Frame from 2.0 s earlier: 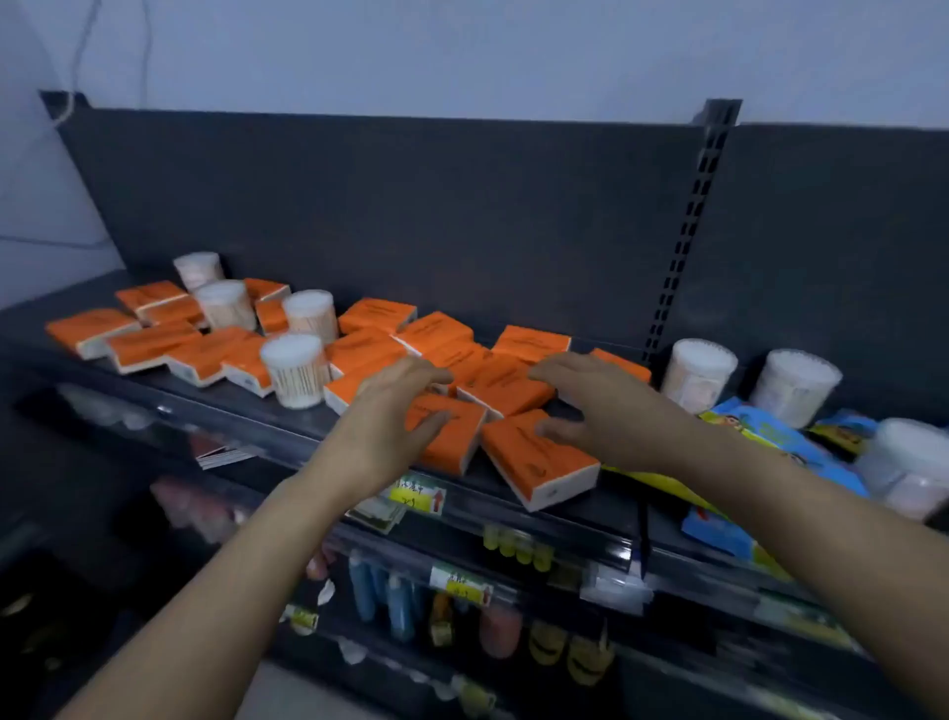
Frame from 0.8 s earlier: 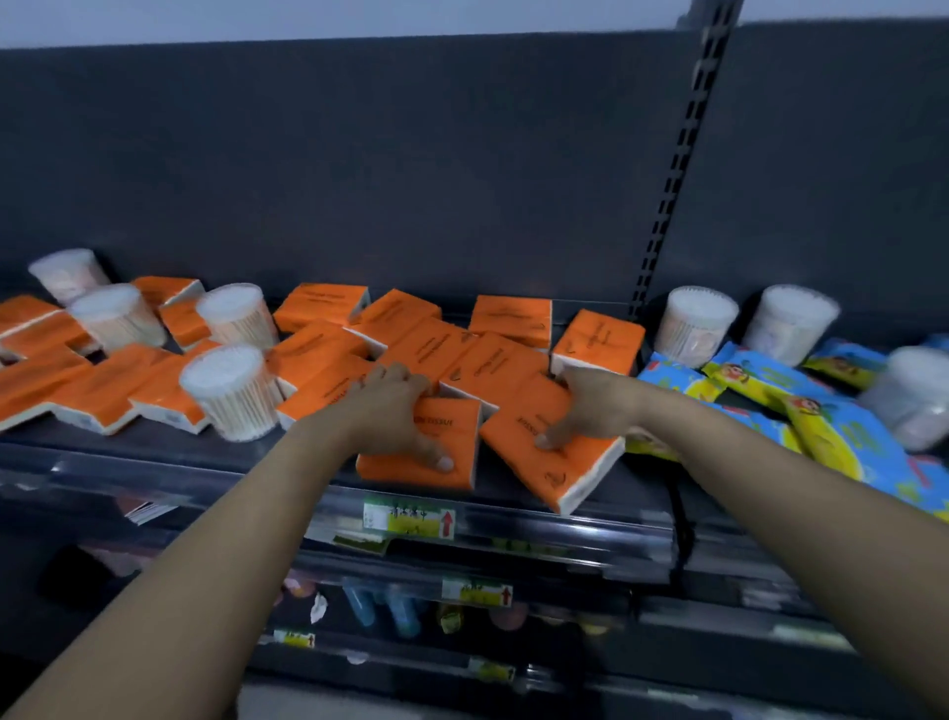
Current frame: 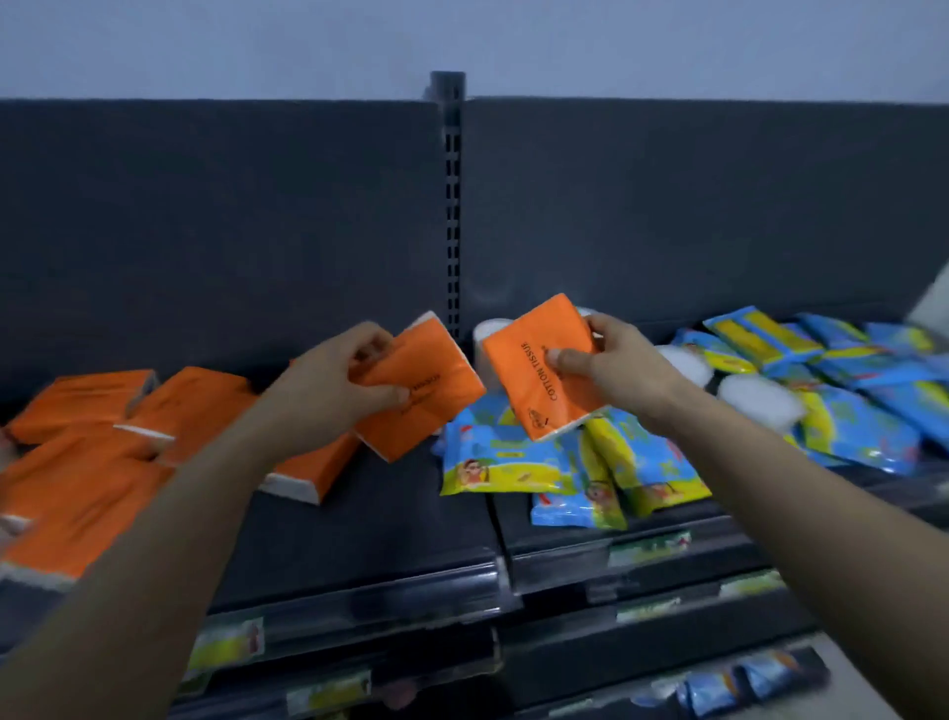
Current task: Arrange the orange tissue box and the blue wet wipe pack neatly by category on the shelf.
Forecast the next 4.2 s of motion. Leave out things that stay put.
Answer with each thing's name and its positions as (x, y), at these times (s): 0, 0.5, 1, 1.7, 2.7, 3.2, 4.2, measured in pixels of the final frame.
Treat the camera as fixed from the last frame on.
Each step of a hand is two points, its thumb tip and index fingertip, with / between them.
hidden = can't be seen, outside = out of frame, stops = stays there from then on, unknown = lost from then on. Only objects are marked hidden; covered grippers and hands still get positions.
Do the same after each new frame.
orange tissue pack: (418, 386) (792, 330) (853, 283) (861, 292) (768, 299) stops
orange tissue pack: (544, 365) (861, 344) (939, 314) (885, 304) (782, 310) (782, 298) (782, 298)
blue wet wipe pack: hidden hidden hidden (923, 337) (923, 337) (923, 337) (937, 318)
left hand: (412, 395)/(405, 361) (799, 321)/(774, 296) (841, 284)/(837, 262) (856, 287)/(849, 268) (760, 283)/(750, 266) (874, 308)/(856, 311) (877, 320)/(865, 312)
right hand: (544, 353)/(554, 333) (894, 338)/(899, 306) outside (925, 290)/(917, 265) (822, 280)/(806, 261) (881, 285)/(883, 280) (920, 311)/(903, 296)

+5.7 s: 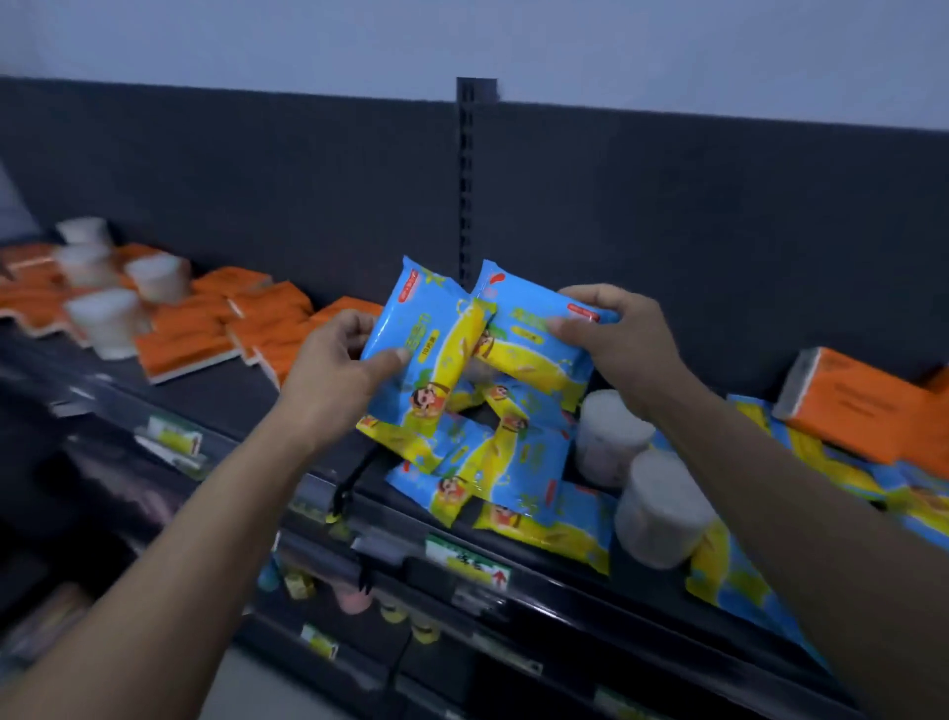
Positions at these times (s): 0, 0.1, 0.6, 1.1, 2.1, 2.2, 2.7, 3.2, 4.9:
blue wet wipe pack: (424, 353) (380, 345) (244, 294) (216, 248) (233, 234) (245, 232) (312, 258) (294, 267) (288, 280)
blue wet wipe pack: (534, 334) (488, 320) (377, 275) (329, 262) (313, 283) (322, 285) (381, 273) (356, 268) (352, 303)
orange tissue pack: (271, 301) (271, 301) (271, 301) (271, 301) (271, 301) (271, 301) (271, 301) (237, 307) (235, 289)
left hand: (408, 349)/(397, 339) (363, 343)/(352, 335) (234, 301)/(216, 293) (208, 262)/(200, 251) (233, 242)/(227, 232) (249, 241)/(239, 230) (308, 264)/(319, 254) (282, 270)/(294, 252) (280, 255)/(288, 260)
right hand: (548, 324)/(555, 301) (501, 313)/(505, 293) (389, 263)/(385, 248) (344, 258)/(343, 247) (330, 283)/(319, 270) (338, 290)/(328, 274) (385, 283)/(384, 271) (368, 267)/(359, 252) (354, 275)/(369, 270)

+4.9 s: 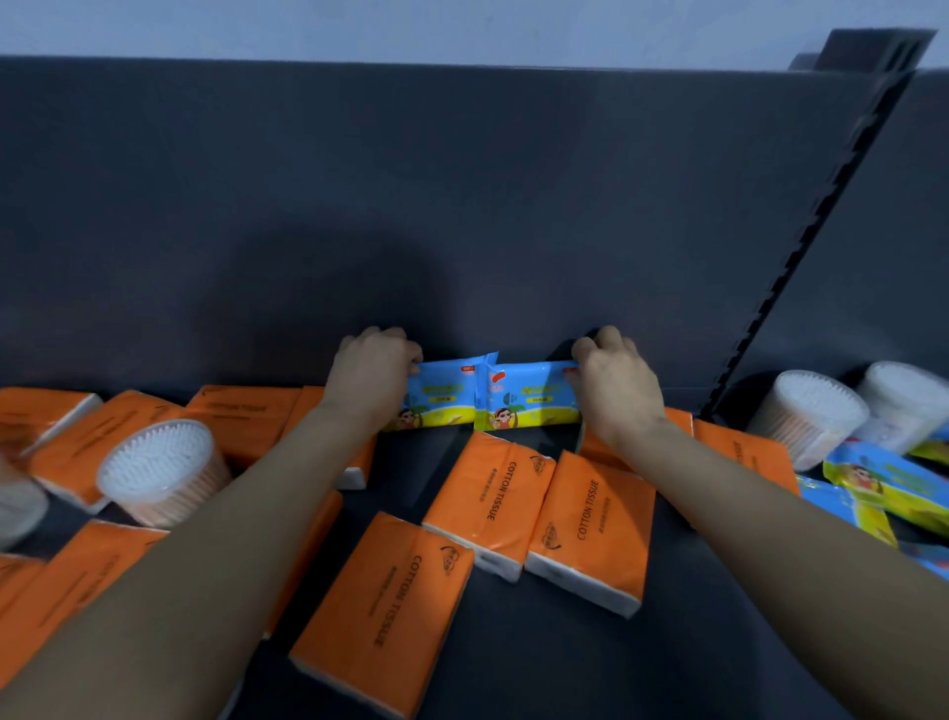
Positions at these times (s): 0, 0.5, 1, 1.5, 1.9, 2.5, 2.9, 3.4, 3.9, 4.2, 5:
orange tissue pack: (491, 500) (491, 500) (497, 492) (768, 417) outside outside outside outside outside outside outside
orange tissue pack: (593, 530) (593, 530) (608, 566) outside outside outside outside outside outside outside outside
left hand: (410, 356)/(414, 358) (474, 407)/(450, 400) (496, 492)/(472, 461) (804, 431)/(730, 375) outside outside outside outside outside outside outside
right hand: (573, 363)/(581, 348) (534, 461)/(542, 436) (584, 552)/(595, 467) (919, 532)/(884, 478) outside outside outside outside outside outside outside

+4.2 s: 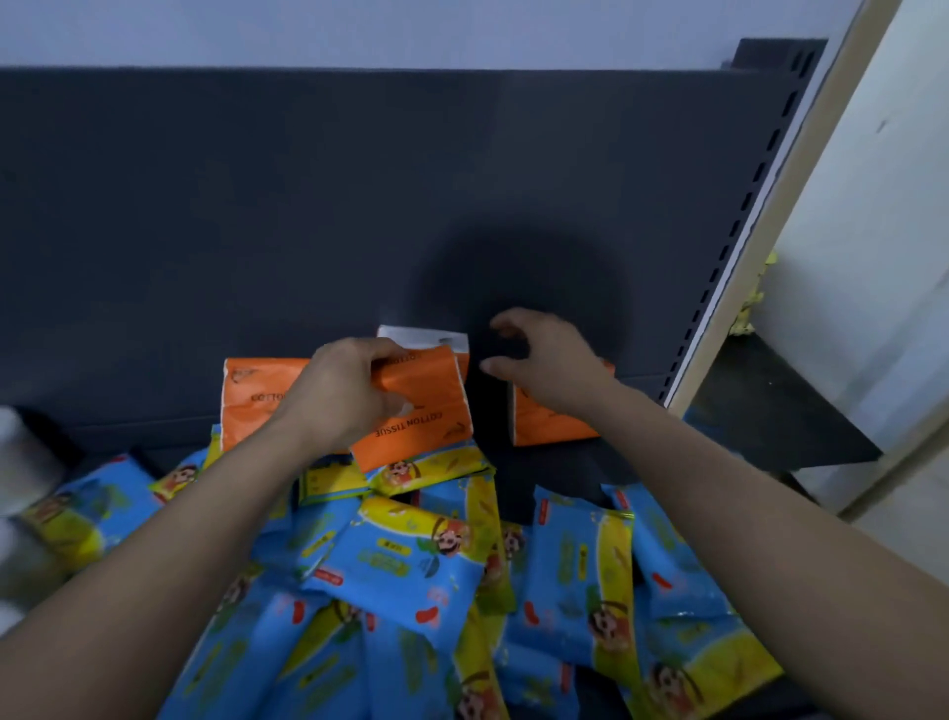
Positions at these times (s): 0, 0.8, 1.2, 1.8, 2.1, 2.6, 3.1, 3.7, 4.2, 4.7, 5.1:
orange tissue pack: (426, 344) (527, 375) (573, 422) (572, 434) stops
orange tissue pack: (415, 407) (389, 383) (443, 384) (371, 388) (341, 401) (340, 387) (446, 417) (430, 426) stops
blue wet wipe pack: (427, 469) (427, 469) (427, 469) (427, 469) (422, 458) (423, 453) (504, 343) (491, 347) (448, 386) (438, 389) (353, 381)
blue wet wipe pack: (334, 480) (334, 480) (334, 480) (334, 480) (334, 480) (334, 480) (334, 480) (334, 480) (339, 462) (267, 391) (158, 428)
left hand: (411, 408)/(411, 357) (387, 373)/(385, 328) (431, 376)/(440, 334) (355, 378)/(362, 337) (331, 390)/(333, 345) (324, 364)/(324, 324) (442, 382)/(445, 348) (385, 419)/(384, 383) (352, 468)/(336, 461) (276, 358)/(280, 359) (214, 363)/(217, 425)
right hand: (483, 361)/(492, 321) (521, 341)/(505, 305) (563, 398)/(529, 374) (443, 433)/(440, 400) (427, 469)/(426, 407) (424, 441)/(427, 403) (516, 331)/(520, 312) (500, 336)/(507, 316) (456, 377)/(462, 358) (450, 378)/(469, 361) (366, 366)/(386, 350)

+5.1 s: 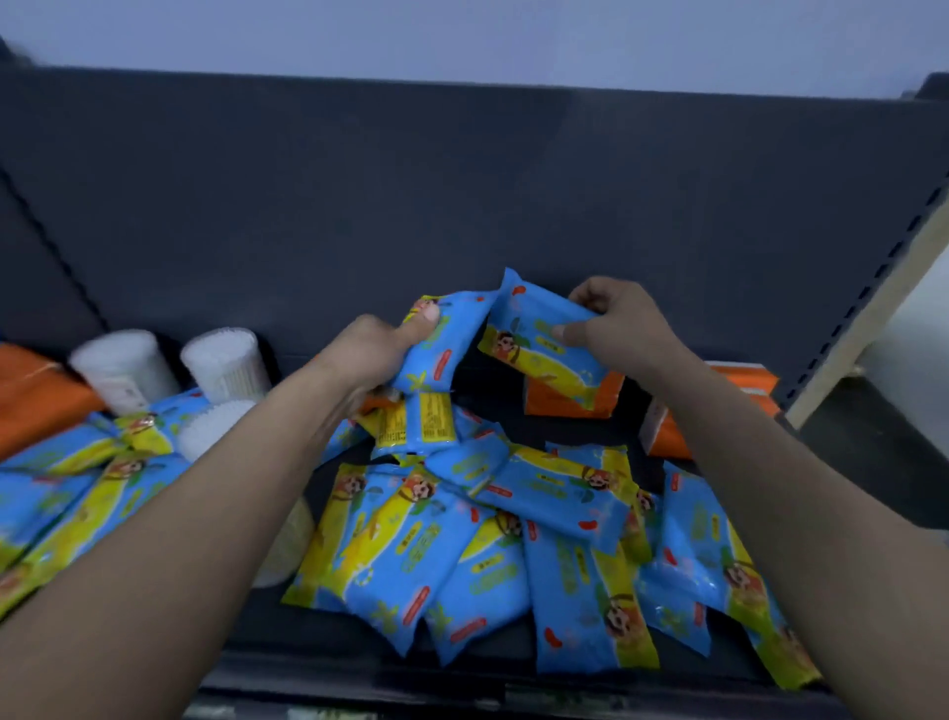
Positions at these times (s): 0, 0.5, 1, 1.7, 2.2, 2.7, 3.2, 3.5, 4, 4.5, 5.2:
blue wet wipe pack: (544, 337) (291, 336) outside outside outside outside outside outside outside outside outside
blue wet wipe pack: (442, 340) (24, 384) outside outside outside outside outside outside outside stops
orange tissue pack: hidden outside outside outside outside outside outside outside outside outside (6, 391)
left hand: (439, 309)/(425, 360) (138, 381)/(66, 336) outside outside outside outside outside outside outside outside outside/(35, 347)
right hand: (549, 329)/(566, 317) (299, 323)/(304, 303) outside outside outside outside outside outside outside outside/(12, 350) outside/(56, 378)

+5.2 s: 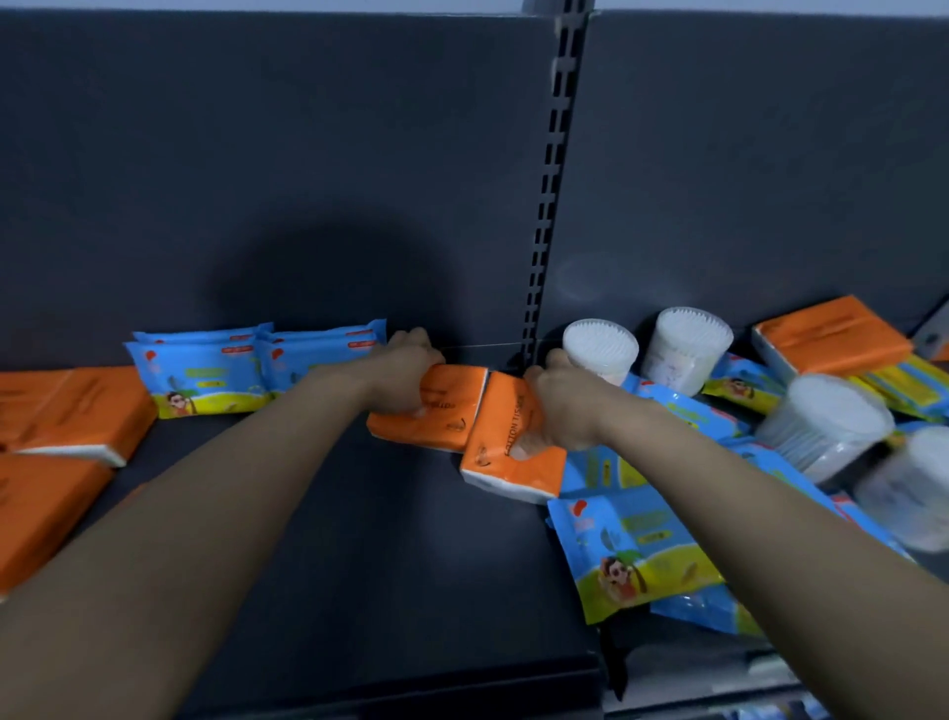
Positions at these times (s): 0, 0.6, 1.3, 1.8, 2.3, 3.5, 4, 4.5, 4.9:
orange tissue pack: (432, 407) (420, 384) (944, 321) outside outside outside stops
orange tissue pack: (515, 436) (543, 413) outside outside outside outside outside outside outside
left hand: (425, 410)/(444, 354) (425, 384)/(429, 348) (917, 294)/(855, 286) outside outside outside outside outside outside
right hand: (507, 457)/(527, 383) (552, 404)/(538, 361) outside outside outside outside outside outside outside

